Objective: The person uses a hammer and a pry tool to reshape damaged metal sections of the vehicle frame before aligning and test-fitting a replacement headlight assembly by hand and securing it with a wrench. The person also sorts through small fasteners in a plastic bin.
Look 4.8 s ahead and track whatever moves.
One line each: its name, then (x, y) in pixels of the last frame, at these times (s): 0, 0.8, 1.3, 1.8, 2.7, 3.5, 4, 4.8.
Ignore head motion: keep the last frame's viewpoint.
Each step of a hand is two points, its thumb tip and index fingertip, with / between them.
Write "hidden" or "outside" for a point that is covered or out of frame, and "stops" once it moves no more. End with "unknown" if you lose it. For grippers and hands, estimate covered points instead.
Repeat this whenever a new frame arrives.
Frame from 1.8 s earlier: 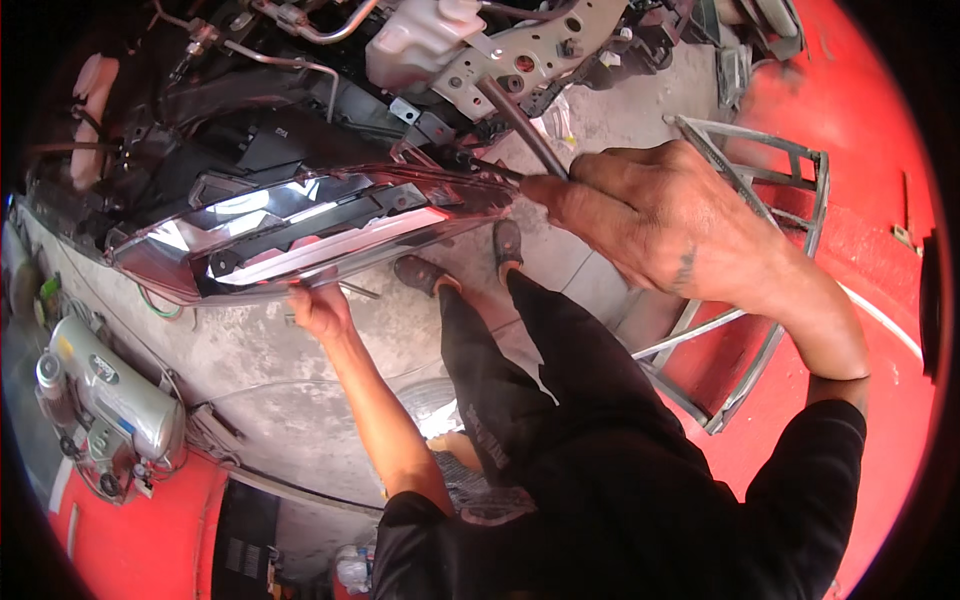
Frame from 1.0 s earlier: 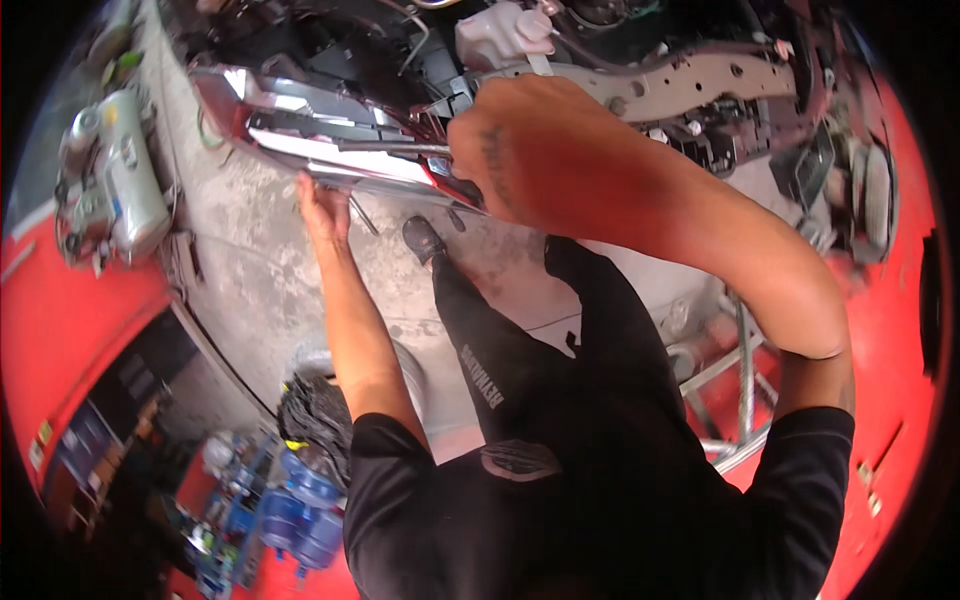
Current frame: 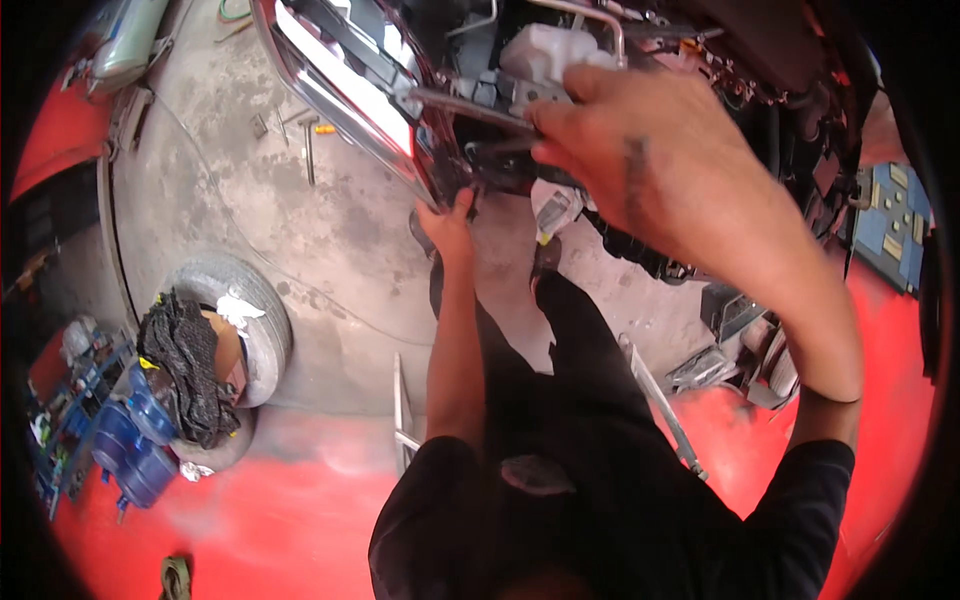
metal T-handle socket wrench: (518, 129) (530, 168) (508, 123) (502, 115) (476, 154) (482, 153) (503, 154) (507, 188)
right hand: (565, 139)/(566, 120) (564, 198)/(539, 167) (572, 167)/(510, 145) (588, 183)/(520, 142) (568, 192)/(492, 176) (559, 180)/(481, 170) (570, 179)/(504, 165) (578, 190)/(497, 165)

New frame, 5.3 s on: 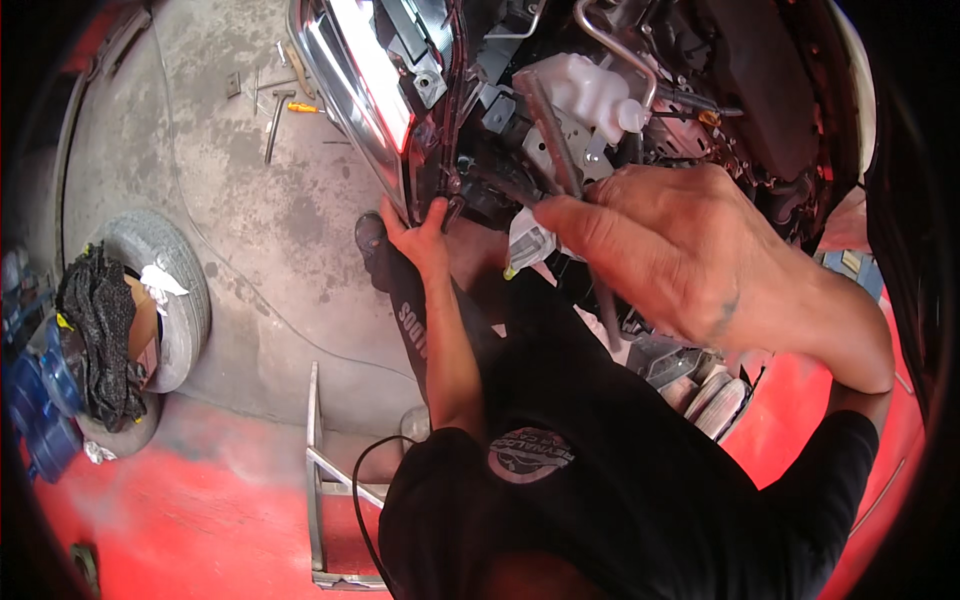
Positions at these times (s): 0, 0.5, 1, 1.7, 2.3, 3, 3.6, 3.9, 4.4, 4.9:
metal T-handle socket wrench: (558, 195) (556, 227) (525, 165) (539, 221) (552, 242) (541, 253) (547, 243) (507, 194) (528, 197) (497, 185)
right hand: (609, 255)/(551, 201) (625, 246)/(579, 187) (575, 246)/(518, 153) (604, 265)/(551, 203) (591, 265)/(510, 223) (575, 242)/(515, 199) (582, 260)/(503, 214) (587, 273)/(509, 211) (591, 253)/(526, 202) (586, 270)/(524, 227)

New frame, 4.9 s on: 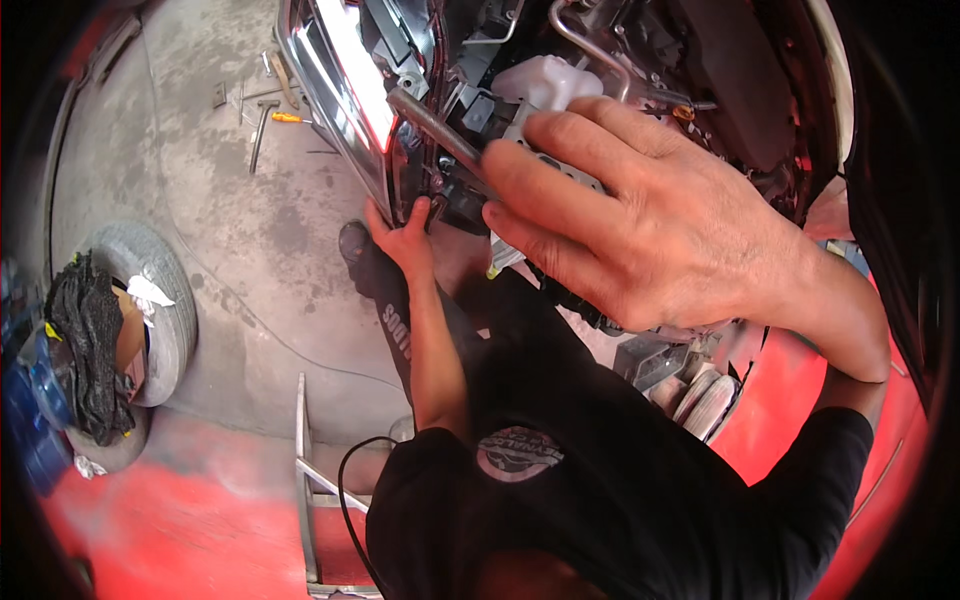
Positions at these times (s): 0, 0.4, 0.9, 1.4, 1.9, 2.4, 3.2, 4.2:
metal T-handle socket wrench: (480, 168) (439, 140) (452, 139) (504, 176) (522, 232) (513, 175) (507, 233) (514, 212)
right hand: (568, 249)/(506, 205) (558, 231)/(484, 168) (585, 233)/(506, 200) (568, 239)/(487, 190) (596, 239)/(530, 195) (578, 240)/(514, 192) (588, 237)/(583, 198) (535, 227)/(552, 212)

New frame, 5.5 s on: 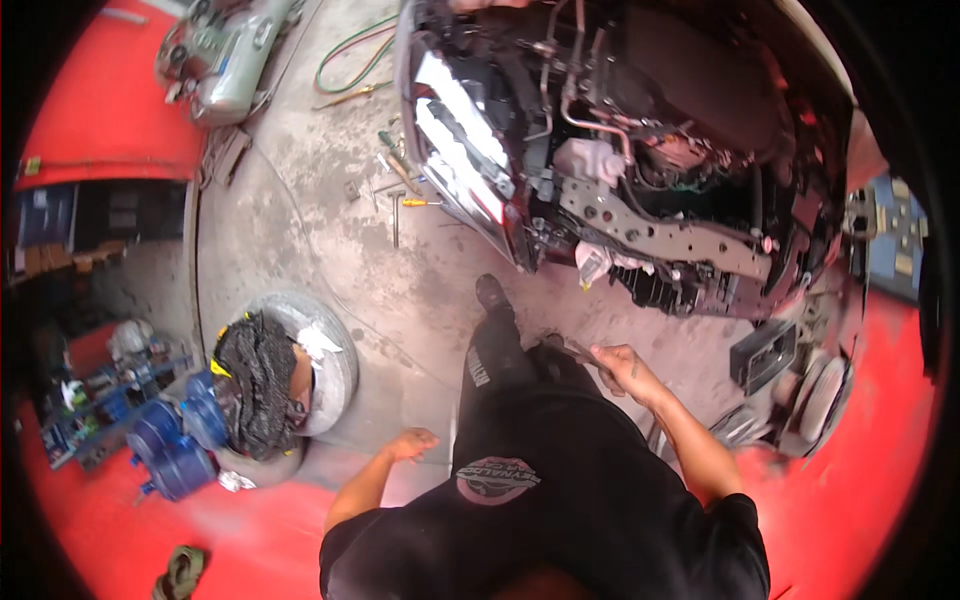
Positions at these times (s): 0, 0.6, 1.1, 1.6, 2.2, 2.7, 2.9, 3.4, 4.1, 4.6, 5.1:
metal T-handle socket wrench: (582, 354) (633, 412) (606, 405) (509, 361) (542, 409) (560, 388) (523, 384) (481, 411) (587, 456) (632, 440) (753, 434)
left hand: (436, 441)/(433, 437) (527, 479)/(551, 463) (148, 505)/(157, 507) (88, 366)/(92, 367) (73, 307)/(80, 327) (367, 360)/(365, 353) (363, 390)/(362, 389) (322, 286)/(323, 288) (518, 352)/(517, 344) (590, 313)/(582, 309) (765, 395)/(758, 390)
right hand: (595, 350)/(584, 371) (637, 403)/(627, 416) (611, 395)/(608, 413) (514, 359)/(515, 370) (552, 409)/(536, 417) (564, 379)/(555, 393) (541, 376)/(534, 390) (485, 414)/(472, 410) (562, 474)/(556, 467) (615, 452)/(612, 443) (737, 441)/(738, 436)

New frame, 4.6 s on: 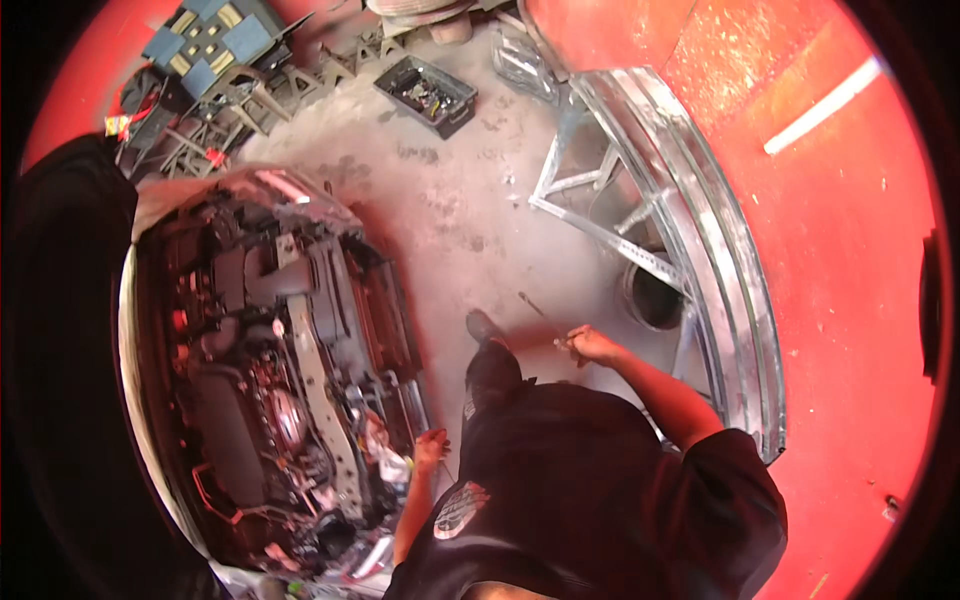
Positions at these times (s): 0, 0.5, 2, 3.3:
metal T-handle socket wrench: (549, 321) (467, 138) (562, 90) (563, 41)
clear-lens headlight assembly with black housing: (525, 64) (525, 64) (517, 91) (534, 61)
left hand: (440, 429)/(443, 430) (413, 163)/(419, 167) (501, 45)/(487, 47) (521, 46)/(520, 34)
right hand: (567, 341)/(559, 348) (482, 171)/(478, 170) (555, 82)/(554, 85) (555, 42)/(557, 46)

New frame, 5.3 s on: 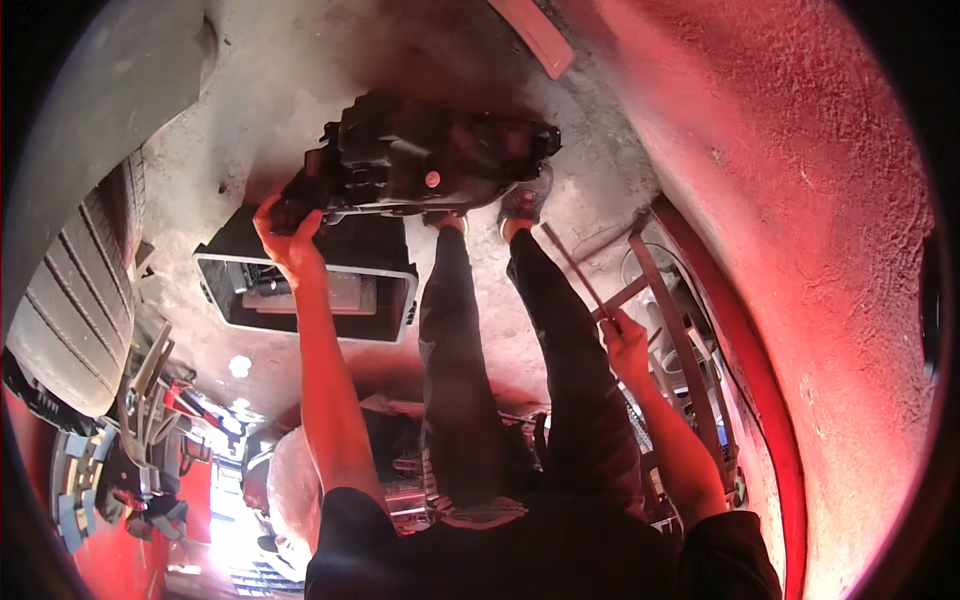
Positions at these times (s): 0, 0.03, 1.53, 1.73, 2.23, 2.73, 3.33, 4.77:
metal T-handle socket wrench: (578, 273) (574, 277) hidden (583, 256) (604, 276) (427, 394) (382, 463) (347, 483)
clear-lens headlight assembly with black housing: (427, 157) (426, 158) (428, 49) stops
left hand: (321, 211)/(279, 193) (319, 211)/(278, 194) (425, 173)/(409, 160) (448, 349)/(441, 336) (551, 452)/(551, 447) (426, 439)/(425, 431) (423, 428)/(417, 410) (424, 414)/(424, 407)
right hand: (608, 319)/(604, 312) (605, 324)/(602, 319) (613, 303)/(611, 287) (618, 295)/(616, 279) (644, 306)/(640, 293) (450, 424)/(450, 406) (386, 464)/(379, 461) (355, 488)/(353, 486)

